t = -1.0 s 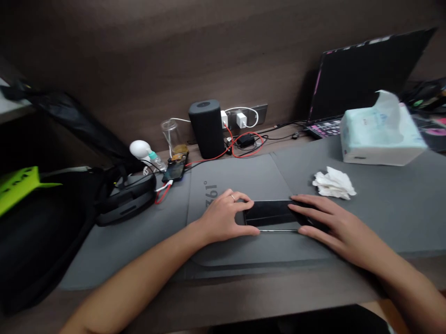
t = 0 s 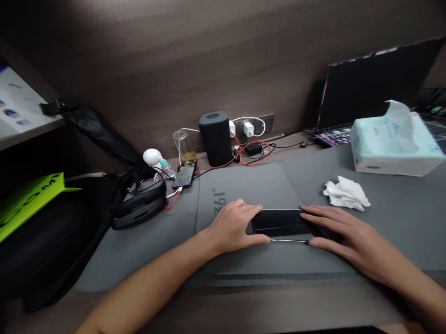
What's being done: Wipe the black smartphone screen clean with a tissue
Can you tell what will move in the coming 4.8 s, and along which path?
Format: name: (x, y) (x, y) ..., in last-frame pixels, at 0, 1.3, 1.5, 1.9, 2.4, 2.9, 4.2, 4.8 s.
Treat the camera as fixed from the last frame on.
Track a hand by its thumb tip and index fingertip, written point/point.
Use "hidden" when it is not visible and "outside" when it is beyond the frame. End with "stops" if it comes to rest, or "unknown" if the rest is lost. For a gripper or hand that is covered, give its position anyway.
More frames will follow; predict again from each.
crumpled white tissue: (346, 194) (346, 194) (346, 194) (346, 194) (346, 194) (346, 194) (341, 195) (304, 212)
left hand: (272, 243)/(263, 210) (273, 240)/(260, 222) (273, 241)/(260, 221) (273, 242)/(261, 220) (274, 243)/(259, 220) (274, 242)/(262, 220) (269, 241)/(262, 216) (270, 243)/(262, 212)
right hand: (311, 237)/(298, 216) (312, 238)/(299, 217) (312, 238)/(299, 217) (313, 238)/(300, 217) (314, 239)/(299, 217) (314, 238)/(299, 217) (345, 206)/(332, 190) (314, 217)/(305, 215)

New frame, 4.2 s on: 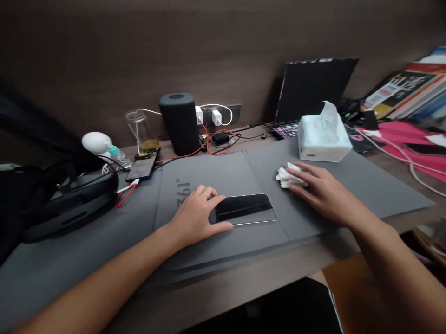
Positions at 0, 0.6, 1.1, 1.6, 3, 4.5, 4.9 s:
crumpled white tissue: (289, 177) (260, 194) (290, 200) hidden (240, 210) (221, 210) (272, 213)
right hand: (291, 186)/(282, 173) (268, 197)/(261, 196) (290, 210)/(284, 196) unknown

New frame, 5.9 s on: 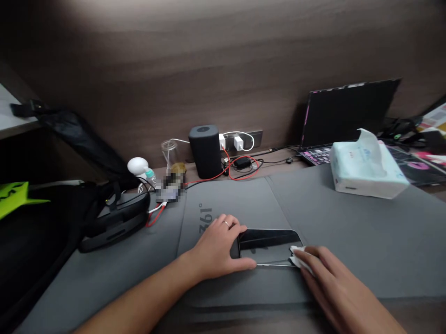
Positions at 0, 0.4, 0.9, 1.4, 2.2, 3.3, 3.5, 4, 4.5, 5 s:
crumpled white tissue: (298, 257) (296, 254) (284, 250) (298, 253) (290, 247) (266, 249) (247, 247) (257, 250) (290, 256) (295, 250)
right hand: (302, 266)/(288, 249) (302, 265)/(292, 255) (288, 248)/(281, 251) (299, 252)/(293, 252) (289, 250)/(286, 253) (268, 249)/(261, 250) (253, 248)/(248, 252) (260, 249)/(256, 251) (284, 256)/(282, 259) (301, 270)/(290, 256)

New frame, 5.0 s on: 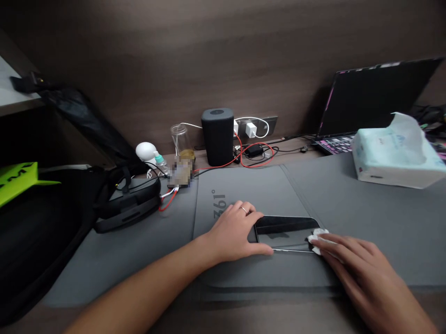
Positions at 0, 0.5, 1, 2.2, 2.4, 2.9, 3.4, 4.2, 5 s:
crumpled white tissue: (319, 240) (310, 249) (307, 234) (314, 238) (275, 240) (262, 235) (265, 235) (314, 237) (283, 234)
left hand: (276, 256)/(265, 220) (271, 251)/(265, 222) stops
right hand: (328, 259)/(313, 245) (314, 249)/(302, 246) (299, 231)/(296, 235) (305, 235)/(308, 245) (283, 237)/(287, 247) (273, 235)/(277, 245) (277, 233)/(280, 243) (310, 234)/(313, 246) (290, 236)/(288, 241)

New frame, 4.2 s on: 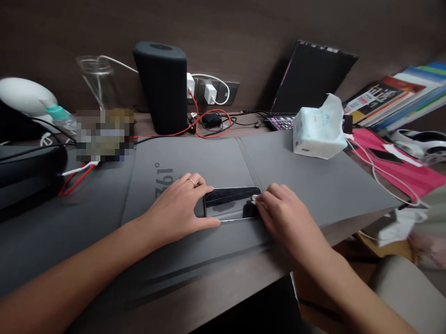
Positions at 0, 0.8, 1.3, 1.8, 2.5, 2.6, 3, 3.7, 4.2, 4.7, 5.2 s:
crumpled white tissue: (257, 199) (230, 200) (230, 199) (249, 183) (278, 161) stops
clear glass screen protector: (233, 204) (233, 204) (233, 204) (233, 204) (253, 193) (253, 194) (253, 193) (254, 195) stops
left hand: (218, 218)/(213, 192) (218, 219)/(215, 191) (221, 220)/(217, 191) (220, 218)/(216, 190) (224, 221)/(221, 179) stops
right hand: (254, 198)/(255, 208) (238, 201)/(235, 207) (233, 200)/(232, 208) (309, 162)/(304, 157) (201, 210)/(206, 192) (200, 208)/(206, 191) (198, 205)/(207, 193) (198, 205)/(206, 194) (200, 204)/(206, 193) (199, 203)/(207, 192) (196, 211)/(206, 191)

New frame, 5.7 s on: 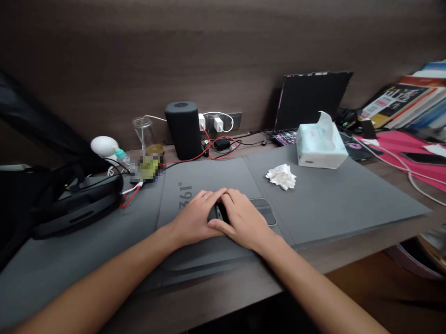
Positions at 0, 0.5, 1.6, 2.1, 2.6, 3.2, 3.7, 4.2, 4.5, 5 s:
crumpled white tissue: (281, 176) (281, 176) (261, 216) (226, 205) (253, 199) (256, 203) (256, 206) (242, 221) (245, 214) (257, 207)
clear glass screen protector: (261, 209) (241, 208) (234, 189) stops
left hand: (228, 228)/(229, 190) (226, 211)/(225, 193) (218, 221)/(221, 207) (224, 212)/(220, 212) (224, 213)/(221, 207) (218, 205)/(212, 220) (218, 204)/(212, 223) (218, 207)/(219, 215) (220, 206)/(214, 222) (219, 205)/(212, 222)
right hand: (208, 221)/(216, 202) (262, 207)/(256, 201) (279, 221)/(261, 216) (229, 231)/(225, 205) (243, 221)/(251, 199) (239, 233)/(253, 202) (243, 236)/(252, 205) (255, 238)/(241, 222) (243, 232)/(242, 214) (260, 219)/(253, 206)

